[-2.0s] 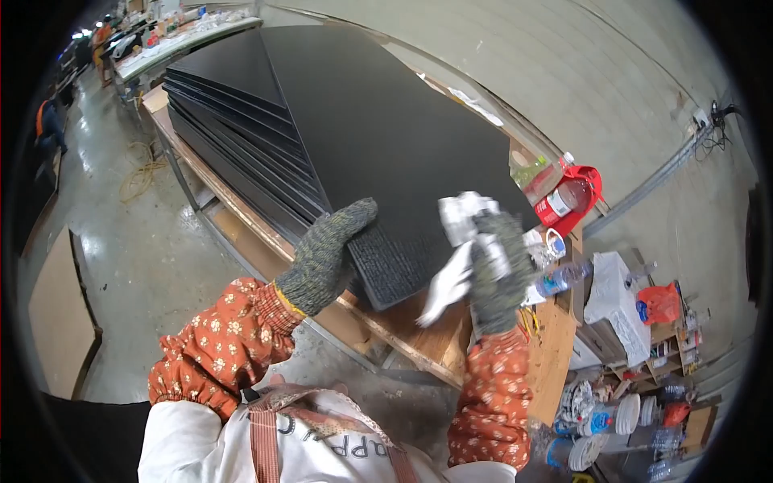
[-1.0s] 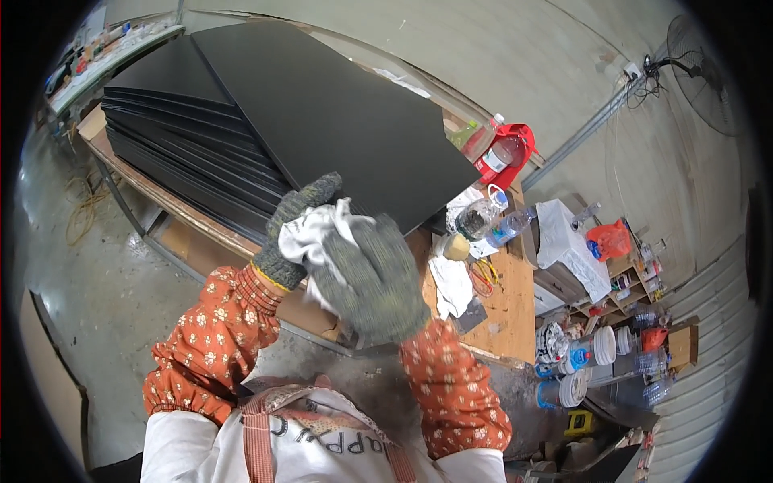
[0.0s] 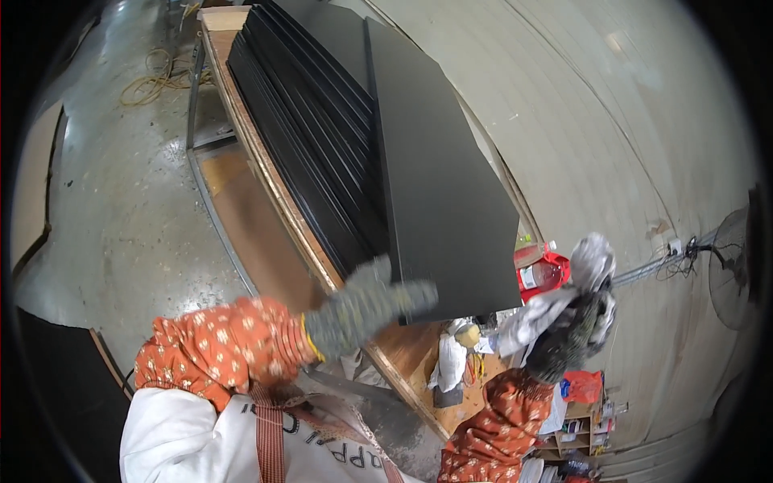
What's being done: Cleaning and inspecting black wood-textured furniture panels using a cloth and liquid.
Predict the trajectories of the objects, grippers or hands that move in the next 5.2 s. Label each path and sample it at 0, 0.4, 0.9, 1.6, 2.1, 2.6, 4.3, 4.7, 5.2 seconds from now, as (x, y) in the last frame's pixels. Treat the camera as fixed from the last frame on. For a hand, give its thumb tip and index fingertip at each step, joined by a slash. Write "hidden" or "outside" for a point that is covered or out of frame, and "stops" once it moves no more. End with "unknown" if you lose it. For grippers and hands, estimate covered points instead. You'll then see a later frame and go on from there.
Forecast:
black wood-textured panel: (441, 175) (407, 148) (421, 144) (395, 137) (370, 167) (378, 121) (326, 89) (314, 60) (323, 77)
crumpled white wiping cloth: (574, 284) (372, 216) (385, 226) (352, 180) (398, 348) (418, 138) (247, 32) (259, 42) (238, 12)
left hand: (426, 306)/(433, 272) (435, 351)/(445, 316) (442, 345)/(468, 335) (457, 362)/(446, 326) (410, 397)/(427, 364) (345, 298)/(355, 259) (249, 40)/(254, 26) (253, 50)/(257, 35) (242, 14)/(247, 5)
right hand: (568, 296)/(582, 282) (382, 255)/(371, 212) (385, 271)/(370, 235) (346, 208)/(343, 174) (401, 393)/(398, 348) (418, 160)/(436, 122) (380, 101)/(396, 93) stops

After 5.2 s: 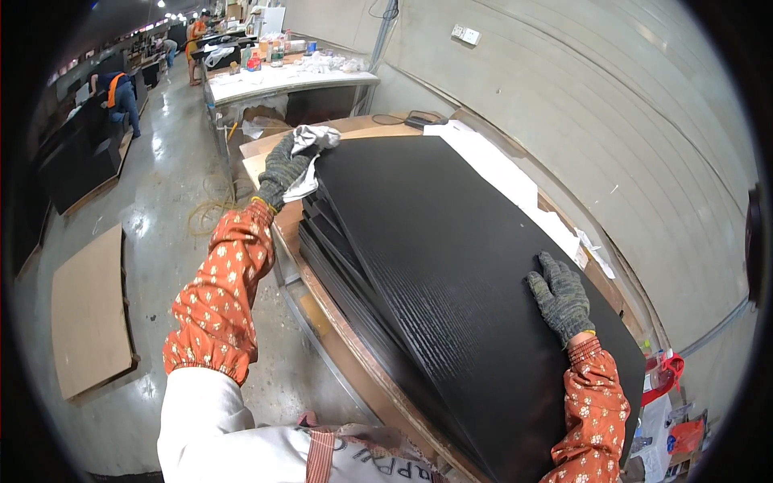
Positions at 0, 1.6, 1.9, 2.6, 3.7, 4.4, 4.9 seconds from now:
black wood-textured panel: (465, 260) (473, 292) (519, 302) (562, 380) (569, 478) (566, 457) (510, 392)
crumpled white wiping cloth: (308, 151) (367, 152) (531, 350) (591, 428) outside outside (329, 470)
left hand: (315, 154)/(316, 139) (371, 158)/(380, 156) (521, 361)/(549, 342) (566, 451)/(570, 449) outside outside (238, 406)/(277, 394)
right hand: (535, 281)/(549, 257) (531, 270)/(545, 251) (564, 290)/(571, 276) outside outside outside outside

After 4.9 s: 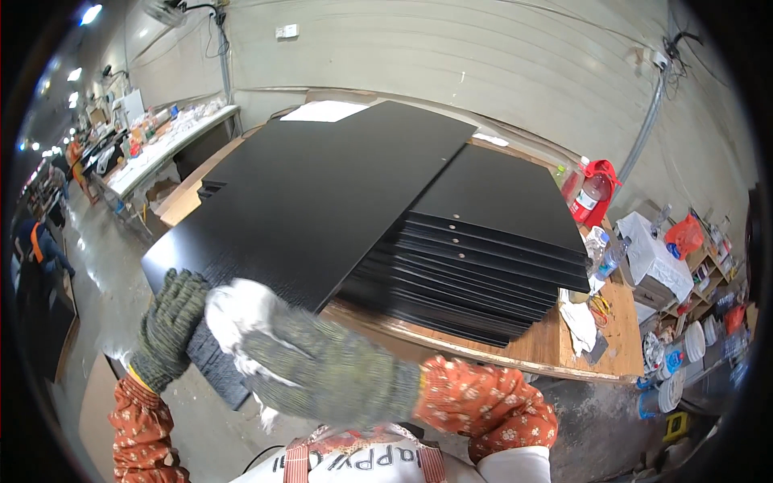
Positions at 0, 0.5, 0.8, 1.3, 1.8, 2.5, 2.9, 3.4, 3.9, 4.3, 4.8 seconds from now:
black wood-textured panel: (326, 199) (275, 195) (291, 187) (276, 175) (366, 183) (429, 180) (464, 196) (465, 202) (493, 204) (493, 201) (483, 202)
crumpled white wiping cloth: (242, 320) (351, 205) (343, 219) (254, 219) (236, 207) (439, 217) (447, 222) (594, 308) (577, 310) stops
pale yellow sponge pad: (577, 295) (577, 295) (577, 295) (577, 295) (577, 295) (577, 295) (577, 295) (577, 295) (577, 295) (580, 289) (615, 325)
left hand: (193, 329)/(204, 292) (152, 261)/(160, 237) (170, 212)/(180, 189) (181, 203)/(191, 192) (177, 200)/(185, 190) (301, 221)/(332, 202) (351, 225)/(381, 204) (361, 223)/(390, 206) (411, 233)/(451, 222) (406, 239)/(451, 220) (413, 238)/(460, 221)
right hand: (288, 397)/(252, 370) (375, 223)/(371, 190) (379, 245)/(374, 205) (276, 266)/(273, 217) (238, 251)/(229, 226) (433, 264)/(434, 240) (433, 263)/(437, 235) (585, 331)/(602, 316) (565, 312)/(578, 300) (572, 294)/(597, 280) (622, 331)/(616, 312)

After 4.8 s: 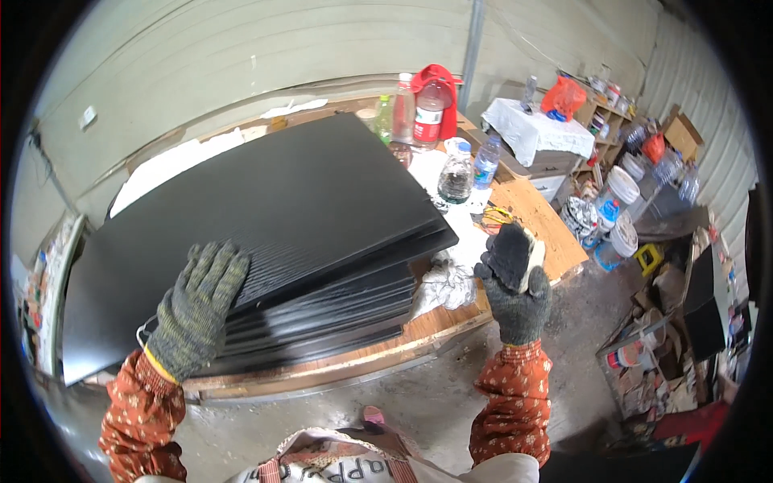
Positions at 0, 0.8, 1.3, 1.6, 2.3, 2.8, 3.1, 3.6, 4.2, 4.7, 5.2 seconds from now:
black wood-textured panel: (260, 217) (162, 265) (154, 272) (148, 273) (216, 242) (256, 215) (281, 209) (310, 202) (257, 219) (274, 222) (288, 207)
crumpled white wiping cloth: (443, 286) (443, 286) (443, 286) (443, 286) (443, 286) (443, 286) (443, 286) (430, 288) (440, 203) (381, 206) (532, 186)
pale yellow sponge pad: (517, 255) (299, 348) (292, 346) (301, 373) (360, 325) (460, 263) (473, 207) (434, 219) hidden hidden hidden
left hand: (212, 308)/(242, 261) (217, 324)/(231, 286) (224, 328)/(232, 283) (220, 327)/(227, 284) (204, 328)/(223, 292) (198, 334)/(224, 292) (226, 340)/(253, 295) (234, 318)/(273, 264) (206, 327)/(215, 276) (203, 329)/(221, 281) (228, 318)/(252, 265)
right hand: (530, 263)/(512, 236) (334, 369)/(284, 318) (331, 371)/(266, 317) (333, 388)/(272, 343) (368, 349)/(356, 300) (456, 284)/(476, 231) (464, 221)/(481, 188) (430, 302)/(425, 268) (431, 260)/(434, 210) (355, 260)/(354, 231) (539, 193)/(530, 178)

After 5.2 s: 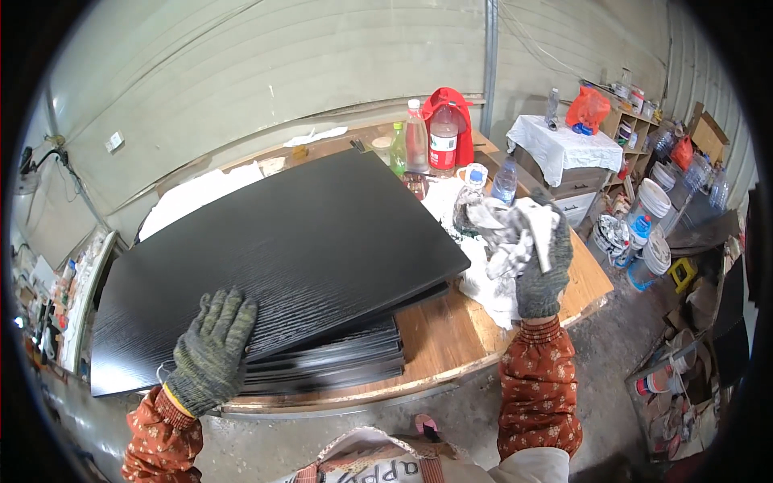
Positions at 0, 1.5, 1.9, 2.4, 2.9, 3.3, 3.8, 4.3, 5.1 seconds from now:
black wood-textured panel: (284, 254) (171, 299) (169, 344) (207, 388) (246, 388) (218, 389) (263, 399) (260, 413) (214, 354)
left hand: (230, 349)/(250, 306) (124, 378)/(113, 351) (144, 426)/(128, 406) outside outside/(138, 477) (156, 395)/(183, 387) (209, 431)/(229, 414) (220, 420)/(230, 407) (152, 402)/(163, 395)
right hand: (544, 229)/(535, 212) (396, 134)/(392, 116) (244, 414)/(212, 395) (331, 407)/(288, 374) (342, 465)/(326, 448) (345, 482)/(350, 465) outside outside (288, 384)/(258, 353)

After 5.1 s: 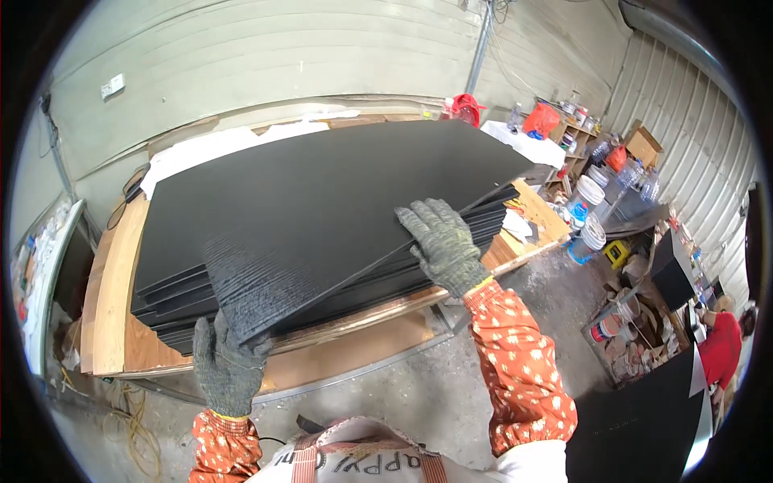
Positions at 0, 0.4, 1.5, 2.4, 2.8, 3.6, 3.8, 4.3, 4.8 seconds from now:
black wood-textured panel: (368, 205) (353, 207) (348, 156) (455, 153) (482, 280) hidden hidden hidden hidden
left hand: (202, 326)/(230, 306) (243, 308)/(262, 288) (298, 257)/(316, 223) (390, 241)/(411, 249) (287, 291)/(326, 284) unknown
right hand: (417, 245)/(402, 209) (303, 286)/(282, 257) (556, 197)/(568, 162) (598, 80)/(620, 95) (661, 267)/(652, 305) unknown

